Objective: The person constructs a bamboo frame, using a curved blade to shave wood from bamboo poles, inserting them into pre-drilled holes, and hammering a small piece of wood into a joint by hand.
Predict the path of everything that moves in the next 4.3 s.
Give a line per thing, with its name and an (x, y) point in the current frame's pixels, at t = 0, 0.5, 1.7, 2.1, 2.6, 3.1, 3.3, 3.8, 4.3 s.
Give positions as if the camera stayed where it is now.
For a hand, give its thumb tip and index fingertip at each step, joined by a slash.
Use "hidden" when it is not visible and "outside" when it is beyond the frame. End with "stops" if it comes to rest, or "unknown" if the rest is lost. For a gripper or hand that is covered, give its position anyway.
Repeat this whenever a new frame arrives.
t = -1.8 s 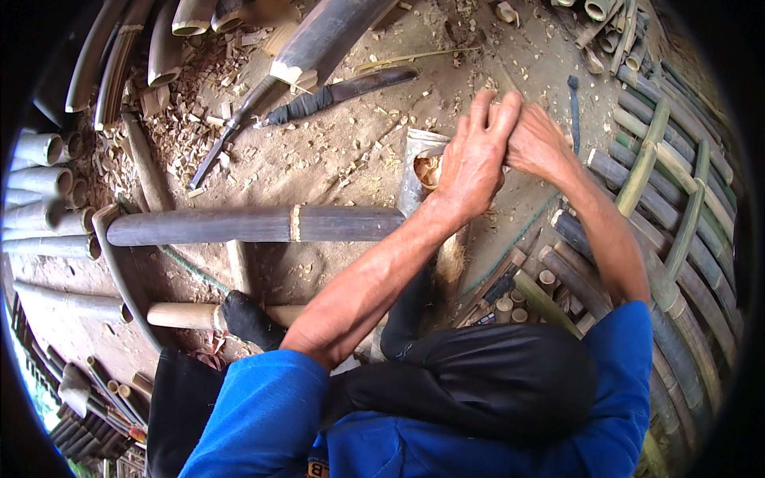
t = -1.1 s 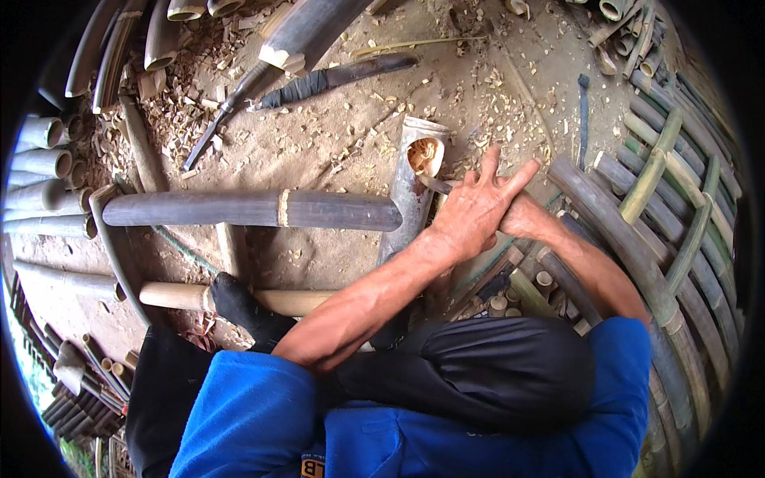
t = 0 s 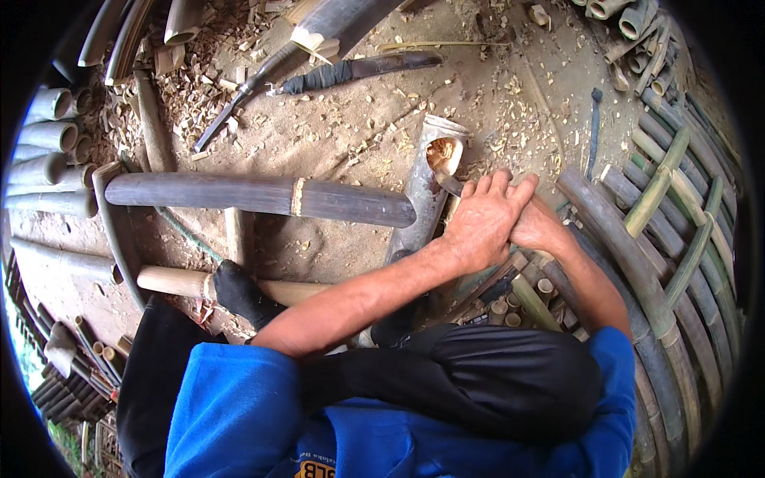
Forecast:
curved knife with black-wrapped wooden handle: (455, 188) (434, 256) (432, 222) (447, 229) (422, 172) (407, 178) (469, 184) (473, 206) (470, 146)
left hand: (492, 233)/(532, 176) (441, 234)/(493, 200) (412, 266)/(393, 245) (457, 278)/(426, 248) (396, 201)/(374, 188) (378, 214)/(361, 186) (452, 184)/(450, 181) (475, 278)/(497, 265) (511, 171)/(556, 141)
right hand: (485, 225)/(477, 196) (428, 215)/(427, 192) (444, 187)/(429, 206) (445, 204)/(438, 217) (435, 149)/(417, 155) (429, 153)/(410, 159) (461, 158)/(446, 152) (457, 223)/(447, 204) (512, 153)/(513, 137)

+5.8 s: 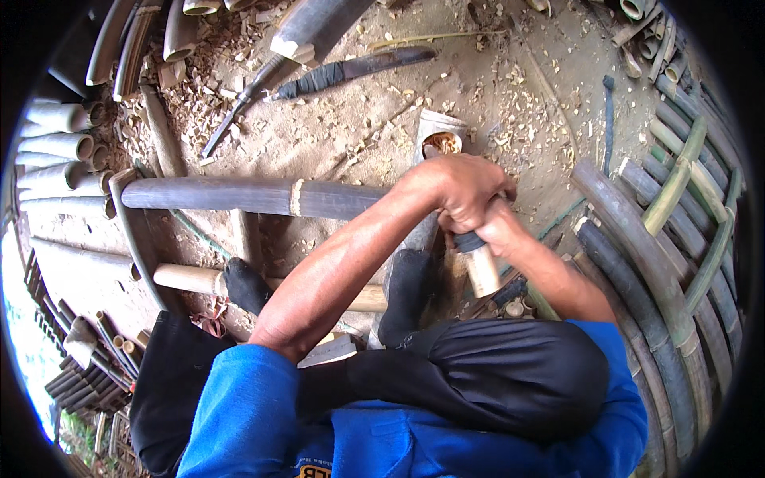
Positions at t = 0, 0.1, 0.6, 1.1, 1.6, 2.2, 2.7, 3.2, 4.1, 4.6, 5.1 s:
curved knife with black-wrapped wooden handle: (464, 233) (454, 166) (465, 181) (452, 179) (403, 213) (411, 219) (398, 167) (442, 230) (408, 167) (453, 245) (471, 147)
left hand: (465, 222)/(504, 195) (491, 212)/(526, 162) (496, 217)/(532, 165) (493, 220)/(527, 153) (344, 241)/(350, 207) (371, 256)/(365, 231) (333, 177)/(339, 158) (433, 275)/(409, 246) (352, 169)/(344, 161) (417, 294)/(411, 266) (504, 169)/(558, 138)
right hand: (447, 215)/(446, 195) (480, 204)/(474, 179) (479, 202)/(480, 185) (476, 206)/(470, 177) (418, 197)/(394, 199) (418, 194)/(405, 211) (417, 164)/(391, 171) (441, 204)/(433, 226) (416, 143)/(395, 144) (429, 210)/(415, 213) (501, 151)/(505, 137)

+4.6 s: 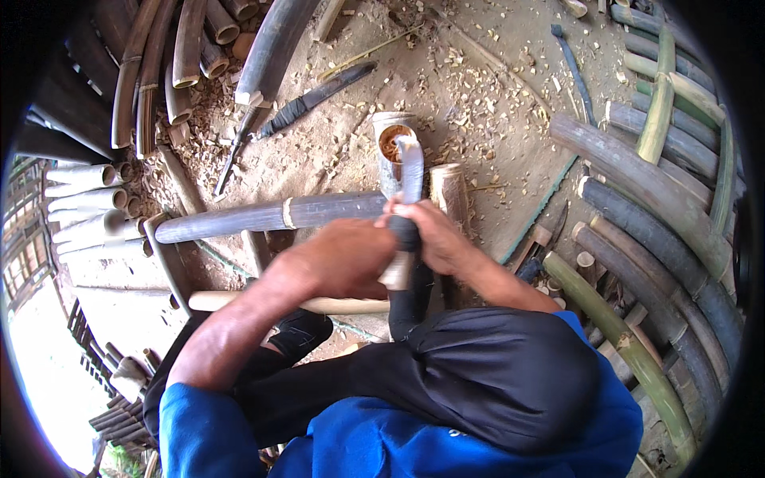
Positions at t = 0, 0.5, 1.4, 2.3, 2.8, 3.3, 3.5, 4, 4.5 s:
curved knife with black-wrapped wooden handle: (408, 215) (409, 133) (469, 218) (429, 167) (510, 157) stops
long metal chisel: (238, 142) (238, 142) (238, 142) (238, 142) (238, 142) (244, 134) (242, 141) (288, 166) (350, 160)
frayed wooden club mallet: (451, 209) (451, 209) (451, 209) (451, 209) (451, 209) (451, 209) (423, 248) (452, 257) (404, 283)
left hand: (396, 274)/(387, 249) (462, 143)/(494, 93) (454, 208)/(482, 154) (482, 184)/(477, 108) (421, 180)/(405, 138) (258, 134)/(242, 122) (240, 127)/(232, 118) (277, 117)/(274, 103) (343, 114)/(360, 128)
right hand: (401, 199)/(390, 205) (460, 130)/(459, 116) (454, 214)/(457, 179) (455, 168)/(448, 151) (496, 155)/(502, 152) (472, 204)/(490, 196) (441, 238)/(478, 215) (485, 240)/(512, 196) (491, 225)/(524, 134)

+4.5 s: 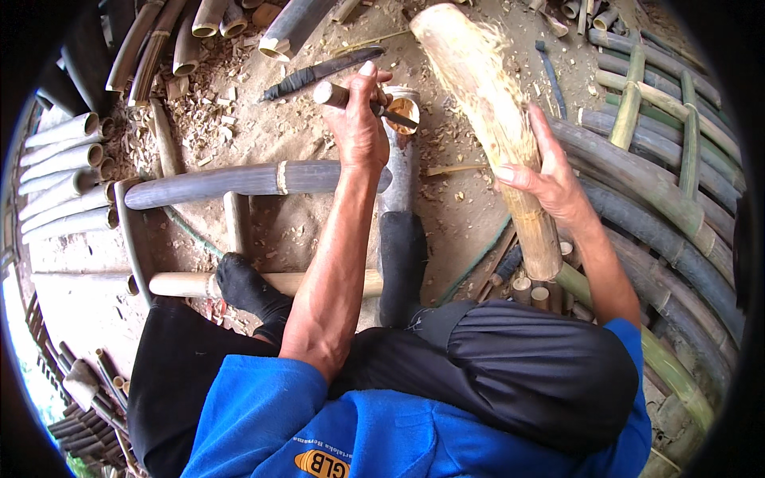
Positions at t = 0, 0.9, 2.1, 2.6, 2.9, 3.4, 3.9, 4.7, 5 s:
long metal chisel: (371, 105) hidden (356, 97) (363, 105) (367, 111) (376, 122) (370, 108) (363, 93) (363, 85)
frayed wooden club mallet: (496, 125) (372, 117) (303, 61) (363, 103) (358, 81) (381, 62) (376, 112) (487, 171) (464, 202)
left hand: (364, 69)/(375, 86) (402, 93)/(393, 85) (364, 72)/(353, 58) (400, 75)/(386, 61) (415, 79)/(415, 78) (400, 98)/(408, 97) (407, 92)/(410, 87) (385, 92)/(373, 86) (345, 71)/(328, 30)
right hand: (503, 169)/(520, 105) (446, 116)/(346, 58) (412, 100)/outside (427, 111)/(339, 53) (438, 113)/(374, 34) (448, 108)/outside (443, 120)/(365, 48) (460, 204)/(488, 170) (461, 182)/(490, 156)

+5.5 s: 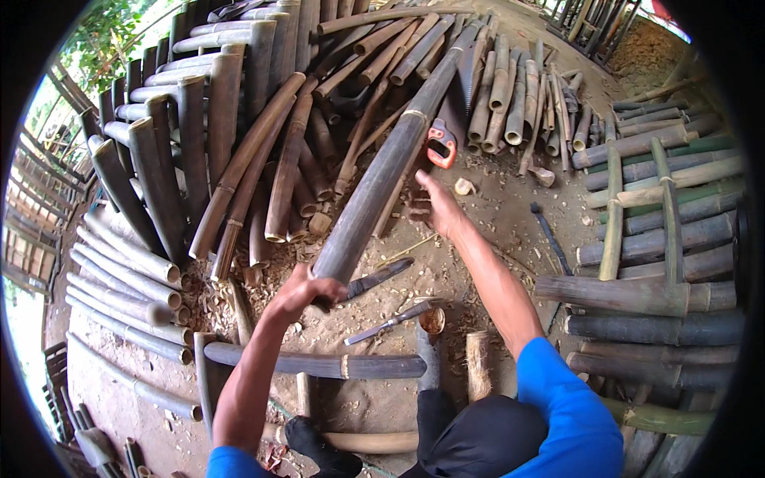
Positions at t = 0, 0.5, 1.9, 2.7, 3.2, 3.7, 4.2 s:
long dark bamboo pole with shaved end: (394, 155) (393, 209) hidden hidden hidden hidden hidden
left hand: (334, 296)/(331, 280) (360, 398)/(340, 365) (469, 309)/(459, 258) (543, 220)/(508, 157) (538, 231)/(500, 167) (498, 308)/(515, 228) (473, 326)/(466, 246)
right hand: (415, 174)/(408, 183) (439, 155)/(401, 172) (475, 222)/(513, 170) unknown

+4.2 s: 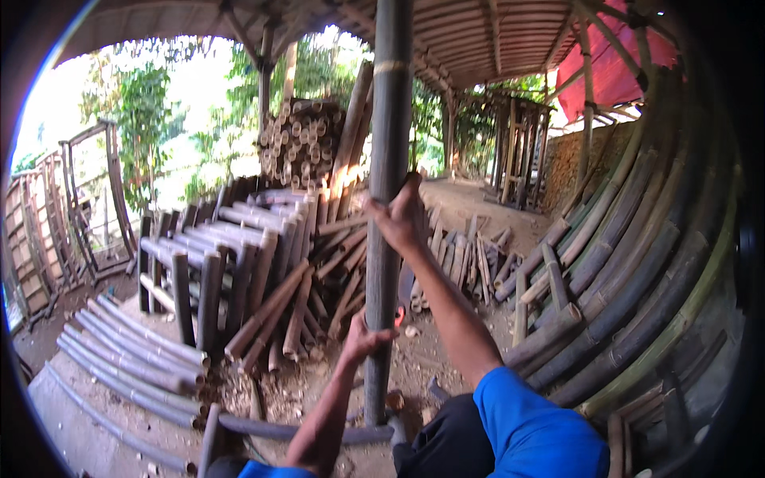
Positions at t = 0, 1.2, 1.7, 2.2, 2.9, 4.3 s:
long dark bamboo pole with shaved end: (387, 179) (421, 311) (429, 299) (439, 284) (439, 209) (449, 336)
left hand: (397, 334)/(391, 309) (433, 340)/(420, 314) (403, 361)/(402, 339) (335, 407)/(336, 394) (439, 300)/(431, 278) (458, 311)/(446, 288)

